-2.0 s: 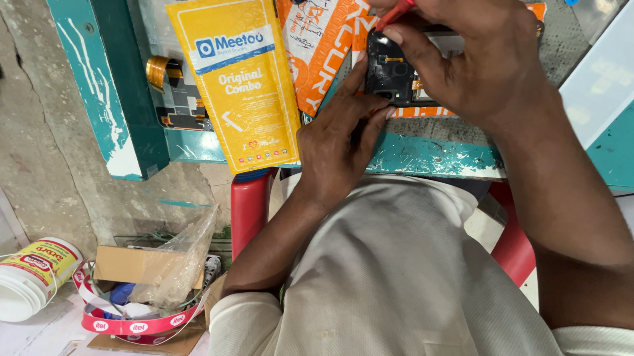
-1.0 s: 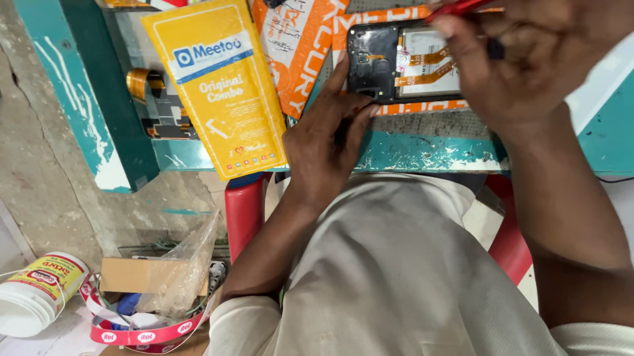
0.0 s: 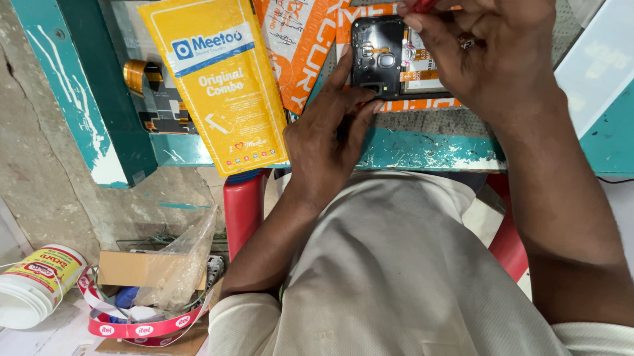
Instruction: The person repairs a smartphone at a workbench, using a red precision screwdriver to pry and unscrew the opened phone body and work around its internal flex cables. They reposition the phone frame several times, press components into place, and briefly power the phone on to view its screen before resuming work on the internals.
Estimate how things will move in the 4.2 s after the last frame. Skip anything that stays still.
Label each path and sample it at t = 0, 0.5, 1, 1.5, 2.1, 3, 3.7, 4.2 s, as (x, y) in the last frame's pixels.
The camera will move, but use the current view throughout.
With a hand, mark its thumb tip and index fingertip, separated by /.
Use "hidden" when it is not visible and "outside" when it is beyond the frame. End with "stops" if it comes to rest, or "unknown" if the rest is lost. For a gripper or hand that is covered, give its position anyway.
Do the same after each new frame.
opened black smartphone: (424, 56) (420, 58) (438, 51) (438, 51) (438, 54) (441, 57) (431, 58) (429, 56)
red precision screwdriver: (424, 5) (414, 6) (479, 51) (456, 62) (427, 76) (448, 106) (441, 137) (429, 124)
left hand: (376, 103)/(365, 95) (377, 102)/(366, 90) (377, 102)/(360, 88) (377, 102)/(357, 81) (375, 104)/(354, 78) (377, 103)/(353, 83) (367, 109)/(346, 85) (365, 108)/(341, 85)
right hand: (414, 13)/(439, 5) (415, 24)/outside (429, 57)/(550, 11) (417, 71)/(461, 35) (407, 72)/(452, 61) (413, 104)/(456, 69) (397, 147)/(408, 159) (397, 130)/(408, 124)

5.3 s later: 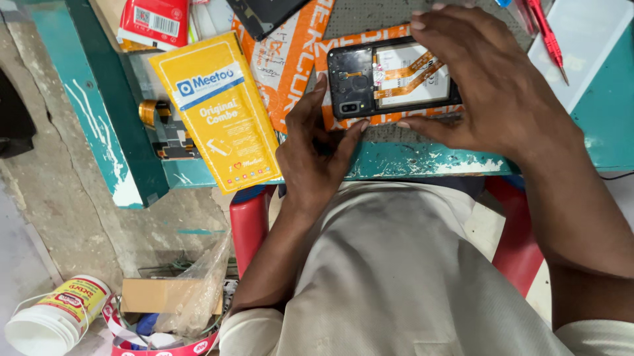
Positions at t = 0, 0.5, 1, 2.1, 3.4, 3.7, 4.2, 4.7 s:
opened black smartphone: (401, 75) (404, 79) (491, 25) (452, 60) (446, 67) (452, 63) (449, 62) (463, 55)
left hand: (363, 125)/(315, 89) (365, 125)/(313, 85) (360, 125)/(310, 90) (360, 124)/(308, 86) (356, 135)/(278, 34) (352, 146)/(307, 76) (356, 141)/(317, 74) (356, 141)/(317, 74)
right hand: (410, 119)/(418, 25) (396, 118)/(397, 54) (561, 59)/(476, 19) (520, 56)/(419, 64) (513, 61)/(413, 60) (523, 57)/(423, 53) (520, 57)/(422, 56) (534, 53)/(435, 47)

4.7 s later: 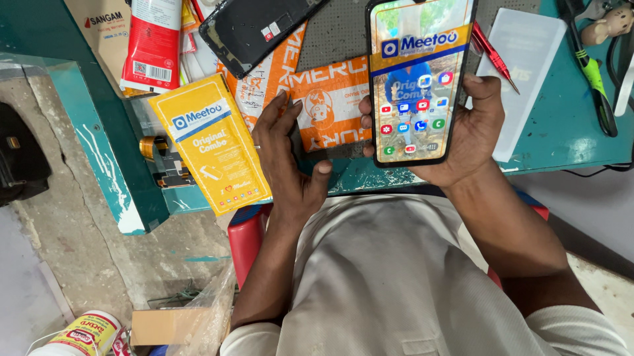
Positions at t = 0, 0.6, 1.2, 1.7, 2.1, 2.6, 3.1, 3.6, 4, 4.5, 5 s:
opened black smartphone: (418, 77) (419, 82) (419, 77) (383, 94) (377, 91) stops
left hand: (331, 158)/(295, 102) (331, 158)/(295, 104) (331, 159)/(296, 103) (321, 164)/(276, 111) (345, 150)/(293, 106) (302, 119)/(272, 83) unknown
right hand: (480, 70)/(396, 72) (479, 75)/(397, 77) (492, 61)/(396, 67) (379, 134)/(384, 84) (394, 143)/(432, 67) (423, 131)/(462, 89) (466, 119)/(495, 99) (479, 121)/(498, 99) (485, 127)/(494, 99) (488, 129)/(498, 104) (487, 129)/(503, 106)

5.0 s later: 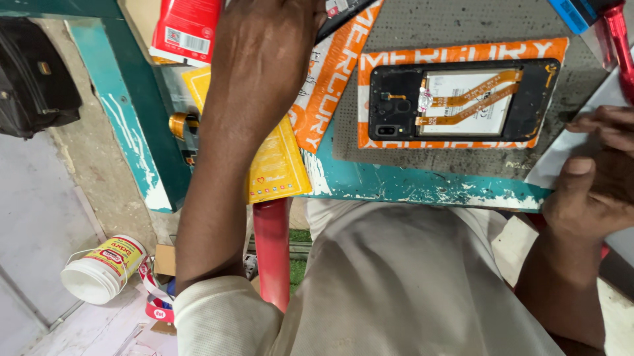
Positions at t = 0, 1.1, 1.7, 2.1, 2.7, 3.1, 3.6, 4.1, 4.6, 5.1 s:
red precision screwdriver: (623, 54) (610, 64) outside (569, 213) (564, 214) (587, 192) (591, 151) (576, 142) (575, 146) (586, 147)
left hand: (314, 14)/(307, 10) (347, 187)/(315, 158) (417, 214)/(396, 177) (445, 228)/(427, 190) (452, 220)/(433, 185) (470, 199)/(452, 168) (502, 156)/(510, 116) (486, 147)/(494, 110) (486, 148)/(492, 116) (496, 149)/(517, 124)
right hand: (576, 159)/(605, 130) (629, 114)/outside (603, 203)/outside (537, 215)/outside (522, 212)/outside (533, 196)/outside (548, 161)/outside (537, 152)/outside (539, 153)/outside (555, 152)/outside

